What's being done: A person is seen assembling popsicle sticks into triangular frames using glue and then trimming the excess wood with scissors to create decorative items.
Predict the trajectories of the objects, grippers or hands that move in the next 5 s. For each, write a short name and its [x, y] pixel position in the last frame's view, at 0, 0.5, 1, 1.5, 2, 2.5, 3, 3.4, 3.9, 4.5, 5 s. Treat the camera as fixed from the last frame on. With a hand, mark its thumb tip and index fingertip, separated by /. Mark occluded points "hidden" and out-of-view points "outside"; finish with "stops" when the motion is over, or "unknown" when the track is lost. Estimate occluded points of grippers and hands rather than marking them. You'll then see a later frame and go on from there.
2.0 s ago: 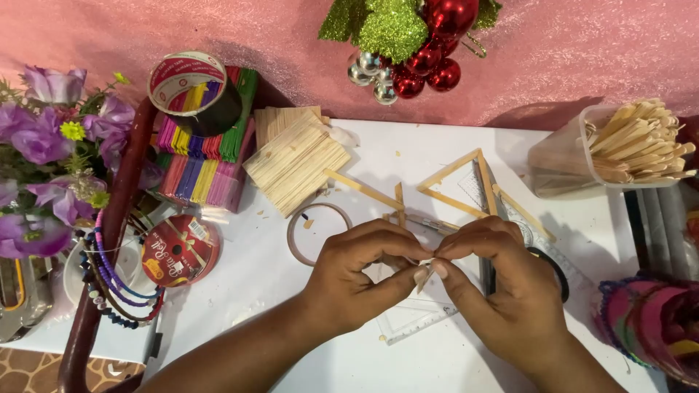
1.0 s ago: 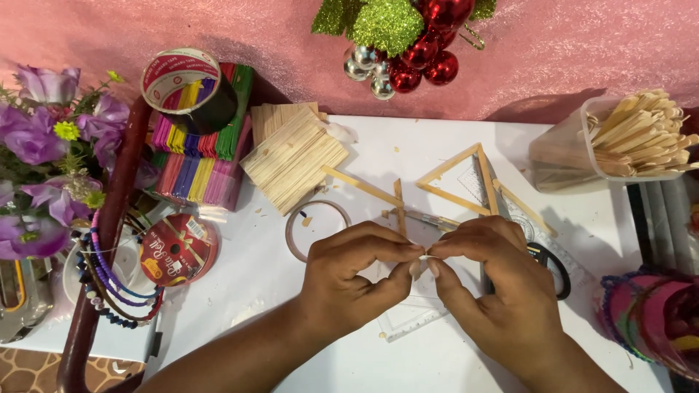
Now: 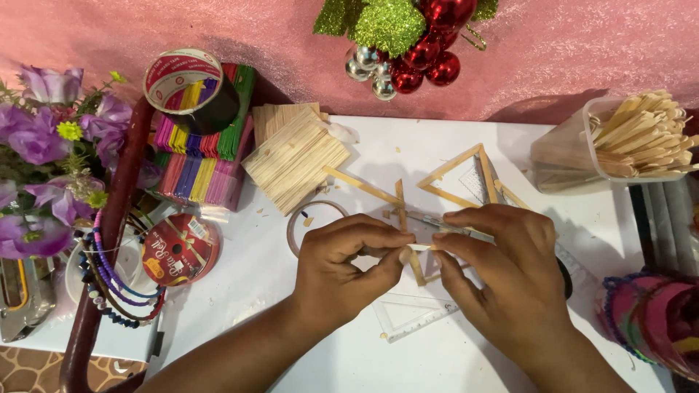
popsicle stick triangle frame: [428, 265] [436, 284] [435, 286] [427, 256] [420, 272] [418, 271] [398, 244] [390, 255] [398, 235] [411, 242] [407, 249]
single popsicle stick: [364, 187] [364, 187] [364, 187] [364, 187] [364, 187] [364, 187] [364, 187] [381, 192] [401, 192] stops
left hand: [406, 251]/[410, 238] [408, 254]/[420, 241] [409, 252]/[417, 241] [413, 258]/[410, 240] [426, 280]/[426, 262] [399, 257]/[396, 252] [348, 215]/[345, 205] [349, 216]/[336, 181] [348, 204]/[343, 156] [385, 228]/[377, 238] [375, 220]/[399, 207]
right hand: [440, 252]/[441, 239] [437, 253]/[432, 243] [434, 251]/[432, 245] [435, 265]/[428, 251] [431, 280]/[430, 275] [449, 266]/[436, 256] [411, 233]/[390, 201] [428, 220]/[424, 220] [467, 198]/[453, 194] [457, 232]/[452, 226] [454, 240]/[448, 238]

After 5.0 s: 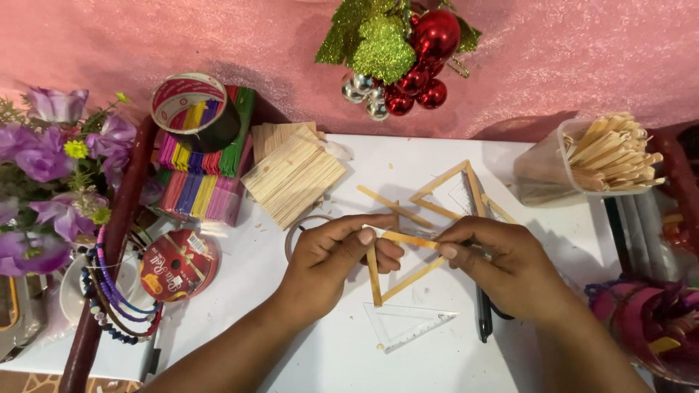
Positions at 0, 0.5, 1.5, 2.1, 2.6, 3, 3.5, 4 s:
popsicle stick triangle frame: [401, 260] [403, 291] [390, 305] [423, 305] [392, 333] [387, 328] [386, 306] [380, 288]
yellow utility knife: [428, 233] [428, 233] [428, 233] [428, 233] [428, 233] [428, 233] [452, 236] [453, 246]
left hand: [371, 232]/[393, 220] [391, 264]/[400, 243] [390, 262]/[407, 252] [408, 269]/[410, 269] [415, 288]/[420, 290] [415, 293]/[422, 301] [394, 274]/[411, 248] [366, 253]/[390, 224]
right hand: [445, 250]/[439, 248] [437, 267]/[435, 277] [422, 297]/[419, 307] [435, 267]/[424, 251] [426, 283]/[430, 285] [432, 284]/[429, 289] [456, 232]/[450, 219] [460, 264]/[453, 249]

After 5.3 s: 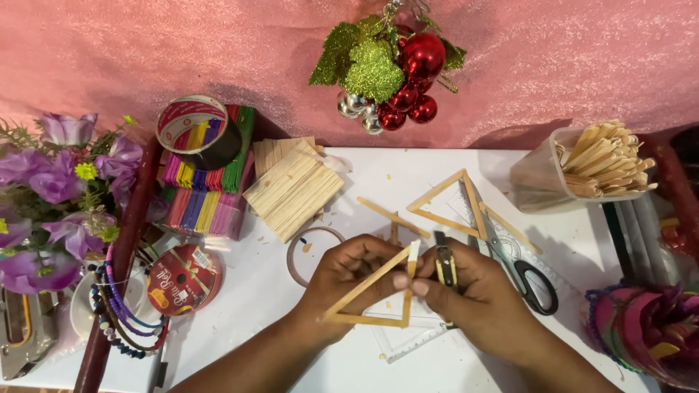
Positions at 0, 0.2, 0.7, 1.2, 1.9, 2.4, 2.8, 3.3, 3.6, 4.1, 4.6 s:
popsicle stick triangle frame: [382, 295] [373, 290] [367, 286] [372, 289] [375, 290] [382, 299] [388, 302] [390, 302] [383, 299] [350, 274] [386, 300]
yellow utility knife: [446, 269] [442, 261] [433, 267] [426, 265] [422, 263] [419, 265] [417, 264] [421, 265] [423, 260] [431, 275] [440, 290]
left hand: [408, 280]/[402, 262] [399, 266]/[393, 252] [395, 260]/[391, 248] [398, 267]/[402, 249] [401, 269]/[399, 255] [404, 272]/[398, 253] [404, 273]/[395, 253] [404, 272]/[396, 252] [403, 270]/[395, 254] [374, 251]/[368, 228] [381, 267]/[375, 244]
right hand: [414, 284]/[423, 285] [446, 272]/[413, 254] [435, 282]/[422, 233] [429, 282]/[412, 244] [430, 280]/[410, 248] [430, 281]/[411, 253] [427, 277]/[407, 249] [432, 278]/[410, 249] [438, 271]/[411, 248] [448, 252]/[429, 225] [421, 240]/[407, 223]

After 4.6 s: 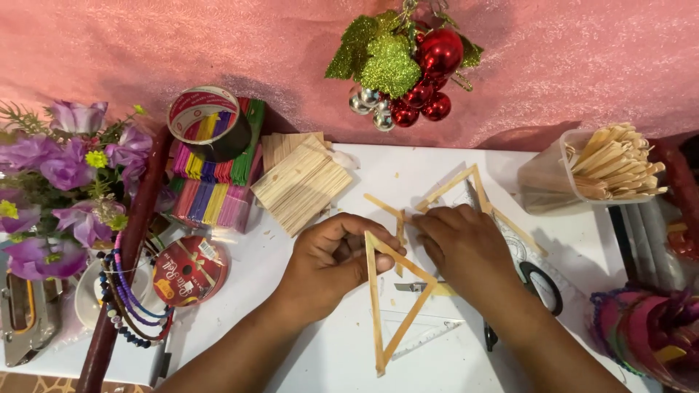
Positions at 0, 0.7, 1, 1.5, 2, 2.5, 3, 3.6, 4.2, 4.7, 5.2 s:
popsicle stick triangle frame: [394, 296] [400, 286] [399, 289] [397, 286] [396, 287] [398, 292] [390, 284] [386, 284] [387, 281] [401, 279] [448, 244]
single popsicle stick: [399, 214] [410, 252] [405, 253] [404, 253] [403, 253] [405, 258] [398, 249] [398, 243] [394, 240] [401, 241] [411, 252]
left hand: [390, 264]/[384, 241] [396, 265]/[389, 238] [394, 266]/[388, 237] [395, 267]/[390, 238] [394, 267]/[389, 237] [393, 270]/[390, 241] [384, 257]/[381, 234] [371, 252]/[366, 229] [371, 251]/[368, 210] [382, 246]/[380, 228] [377, 258]/[386, 230]
right hand: [427, 239]/[413, 221] [446, 272]/[435, 253] [441, 274]/[432, 253] [443, 274]/[431, 252] [441, 273]/[429, 253] [442, 274]/[429, 254] [445, 272]/[433, 247] [458, 273]/[452, 256] [457, 271]/[447, 264] [452, 266]/[453, 263] [457, 264]/[457, 253]

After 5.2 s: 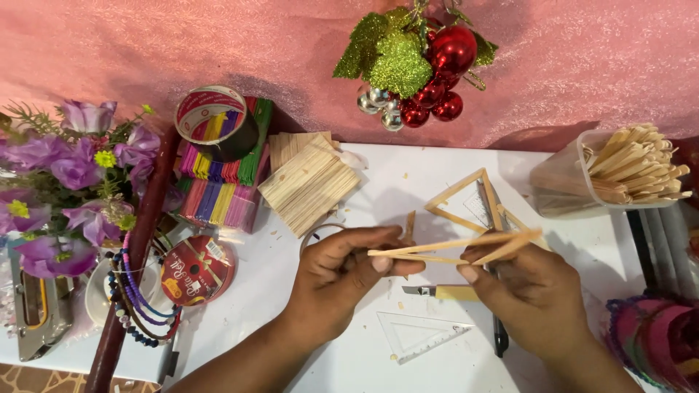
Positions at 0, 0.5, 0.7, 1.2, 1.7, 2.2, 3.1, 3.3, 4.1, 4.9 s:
popsicle stick triangle frame: [459, 249] [432, 239] [439, 228] [442, 232] [432, 218] [439, 225] [414, 274] [422, 273] [429, 286] [428, 275]
single popsicle stick: [421, 258] [410, 270] [412, 257] [412, 251] [410, 241] [420, 247] [422, 246] [436, 253] [436, 270] [438, 265]
left hand: [385, 263]/[394, 234] [388, 272]/[401, 268] [383, 261]/[403, 261] [374, 248]/[374, 239] [357, 233]/[352, 232] [365, 240]/[363, 237] [372, 237]/[372, 231] [385, 252]/[383, 244] [417, 283]/[421, 268] [410, 271]/[415, 265]
right hand: [468, 269]/[468, 258] [448, 285]/[442, 281] [450, 274]/[450, 270] [456, 269]/[461, 265] [462, 267]/[464, 258] [471, 263]/[476, 255] [486, 269]/[475, 257] [465, 266]/[459, 247] [458, 278]/[452, 266] [469, 272]/[463, 256]

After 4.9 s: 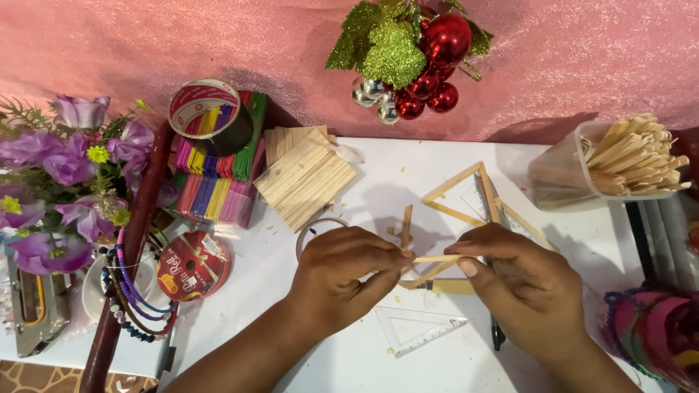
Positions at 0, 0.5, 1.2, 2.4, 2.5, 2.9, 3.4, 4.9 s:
popsicle stick triangle frame: [424, 270] [435, 278] [404, 261] [386, 252] [388, 254] [389, 259] [393, 263] [363, 206]
popsicle stick triangle frame: [469, 198] [469, 198] [469, 198] [457, 214] [461, 212] [487, 192] [473, 195] [433, 215]
single popsicle stick: [434, 259] [435, 279] hidden hidden hidden hidden hidden hidden
left hand: [406, 266]/[410, 260] [422, 277]/[418, 274] [412, 272]/[422, 277] [366, 237]/[364, 231] [367, 238]/[367, 232] [367, 241]/[367, 235] [373, 239]/[370, 232] [321, 197]/[311, 191]
right hand: [465, 266]/[459, 250] [446, 287]/[450, 264] [448, 288]/[452, 275] [495, 229]/[486, 228] [498, 233]/[487, 224] [521, 218]/[511, 206] [506, 225]/[501, 212] [468, 230]/[461, 204]

